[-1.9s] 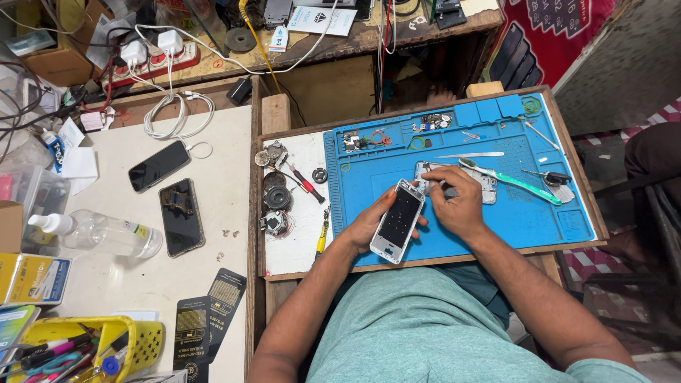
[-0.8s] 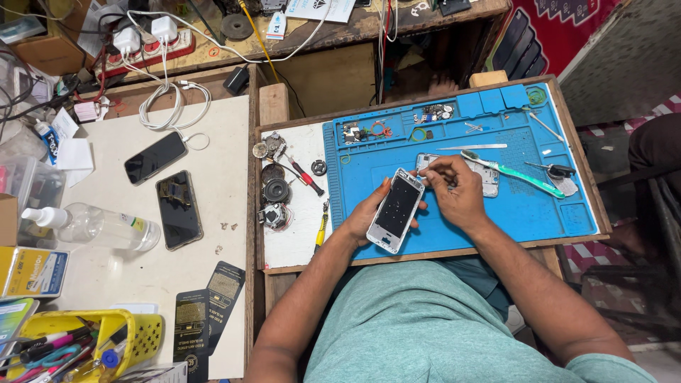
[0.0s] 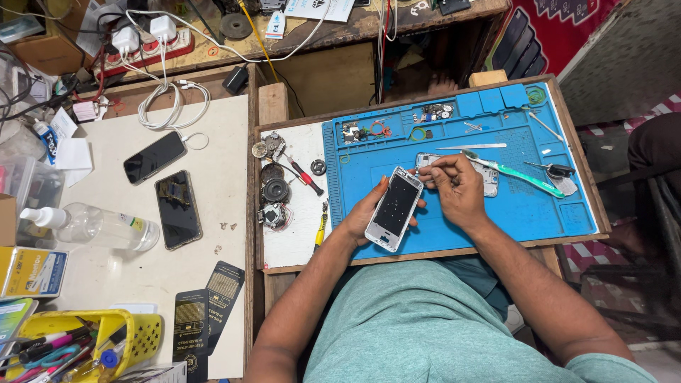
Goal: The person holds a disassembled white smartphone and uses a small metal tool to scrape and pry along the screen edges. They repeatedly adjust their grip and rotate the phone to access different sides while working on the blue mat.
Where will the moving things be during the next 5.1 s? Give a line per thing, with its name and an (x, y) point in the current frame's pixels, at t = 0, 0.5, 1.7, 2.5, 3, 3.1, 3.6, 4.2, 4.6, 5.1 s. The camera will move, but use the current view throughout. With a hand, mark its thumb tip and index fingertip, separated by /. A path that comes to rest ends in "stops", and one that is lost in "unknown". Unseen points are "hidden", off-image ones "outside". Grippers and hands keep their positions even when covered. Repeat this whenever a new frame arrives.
left hand: (382, 174)/(415, 172) (384, 177)/(415, 171) (387, 178)/(417, 175) (389, 178)/(417, 179) (375, 183)/(409, 182) (372, 183)/(408, 188) (374, 180)/(409, 195) (378, 178)/(408, 192) (373, 172)/(406, 169) (376, 176)/(410, 176)
right hand: (433, 168)/(432, 165) (427, 173)/(426, 168) (421, 181)/(421, 174) (426, 176)/(428, 171) (430, 171)/(433, 165) (418, 177)/(421, 170) (399, 174)/(403, 169) (399, 178)/(404, 171) (372, 228)/(375, 225) (370, 241)/(367, 235)

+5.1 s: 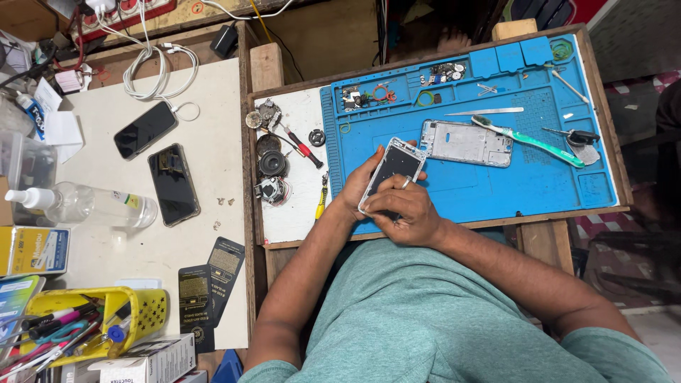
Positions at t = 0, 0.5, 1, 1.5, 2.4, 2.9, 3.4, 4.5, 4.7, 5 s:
left hand: (379, 144)/(416, 144) (384, 145)/(420, 145) (384, 145)/(420, 145) (384, 145)/(420, 149) (384, 144)/(413, 156) (384, 142)/(411, 156) (383, 143)/(412, 154) (384, 147)/(417, 144) (383, 146)/(410, 149) (382, 150)/(414, 161)
right hand: (373, 214)/(369, 208) (381, 213)/(378, 212) (388, 218)/(383, 214) (394, 224)/(385, 221) (406, 191)/(404, 187) (408, 186)/(404, 179) (406, 182)/(398, 173) (377, 196)/(380, 190) (392, 171)/(395, 165) (410, 147)/(413, 141)

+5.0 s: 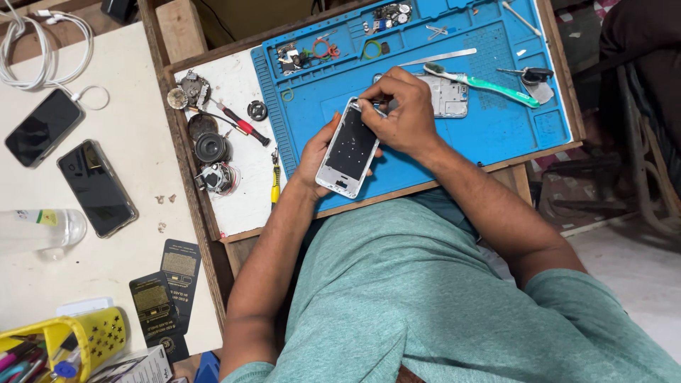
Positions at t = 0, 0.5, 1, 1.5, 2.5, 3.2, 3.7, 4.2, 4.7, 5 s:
left hand: (333, 113)/(369, 121) (324, 109)/(362, 96) (328, 115)/(362, 121) (330, 114)/(364, 122) (339, 111)/(376, 122) (329, 113)/(366, 122) stops
right hand: (362, 106)/(364, 100) (379, 91)/(380, 88) (358, 110)/(361, 106) (357, 113)/(358, 108) (361, 110)/(363, 106) (358, 109)/(359, 103) (356, 112)/(359, 108) (358, 114)/(360, 112) (358, 110)/(360, 104) (358, 109)/(358, 104)

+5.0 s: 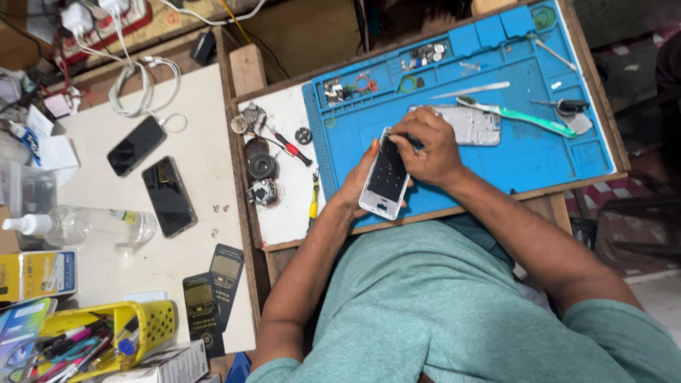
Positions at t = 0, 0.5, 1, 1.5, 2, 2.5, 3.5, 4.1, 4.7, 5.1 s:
left hand: (372, 140)/(404, 154) (365, 140)/(398, 151) (363, 139)/(398, 149) (370, 140)/(402, 147) (375, 137)/(404, 146) (364, 139)/(398, 148) (367, 140)/(400, 149) (375, 135)/(408, 147) (377, 137)/(409, 147) (367, 134)/(405, 139)
right hand: (395, 137)/(395, 132) (392, 140)/(391, 136) (390, 138)/(391, 135) (393, 136)/(396, 132) (396, 135)/(394, 129) (392, 137)/(393, 131) (391, 140)/(393, 134) (394, 134)/(396, 129) (399, 134)/(396, 129) (406, 120)/(410, 114)

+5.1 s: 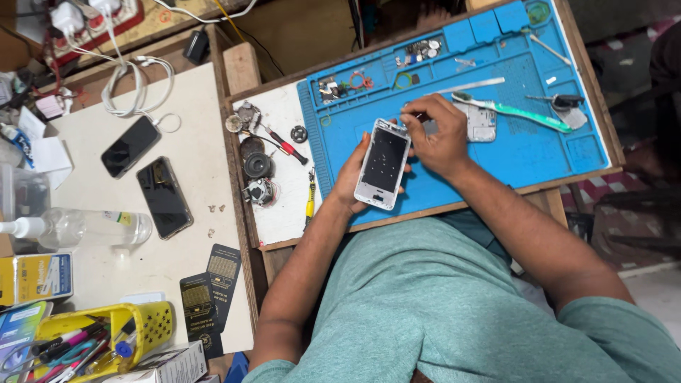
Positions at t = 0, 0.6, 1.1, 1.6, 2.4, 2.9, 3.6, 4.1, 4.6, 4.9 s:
left hand: (363, 132)/(401, 136) (361, 137)/(395, 143) (363, 137)/(396, 144) (362, 138)/(395, 143) (371, 132)/(404, 143) (373, 133)/(403, 142) stops
right hand: (401, 116)/(405, 110) (386, 130)/(383, 123) (385, 132)/(383, 126) (388, 135)/(385, 128) (388, 137)/(389, 130) (390, 131)/(393, 125) (393, 136)/(393, 129) stops

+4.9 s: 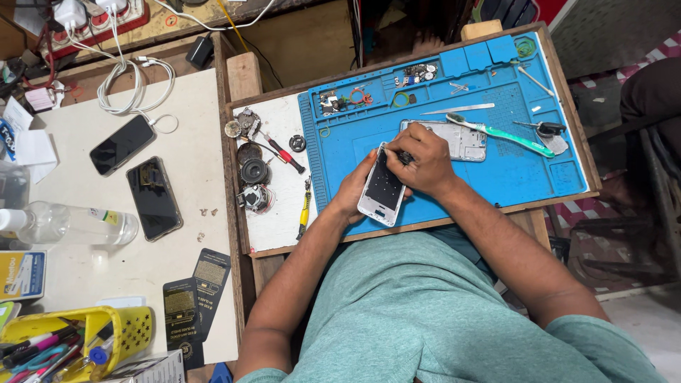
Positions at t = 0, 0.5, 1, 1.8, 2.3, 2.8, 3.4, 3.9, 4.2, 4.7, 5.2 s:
disassembled white smartphone with black panel: (383, 185) (385, 187) (386, 187) (387, 182) (378, 185) (376, 186) (384, 186) (391, 184) (398, 183) (405, 184) (407, 185)
left hand: (372, 150)/(400, 160) (373, 152)/(399, 155) (376, 151)/(402, 157) (376, 148)/(401, 149) (364, 153)/(397, 163) (361, 154)/(392, 161) (369, 153)/(393, 140) (379, 152)/(399, 138) (389, 150)/(402, 134) (402, 168)/(403, 136) (404, 168)/(402, 136)
right hand: (388, 152)/(390, 147) (390, 154)/(392, 147) (392, 153)/(393, 146) (392, 149)/(393, 144) (390, 150)/(391, 144) (390, 150)/(388, 141) (391, 155)/(394, 146) (391, 152)/(398, 147) (396, 146)/(400, 143) (397, 146)/(404, 151) (398, 147)/(403, 151)

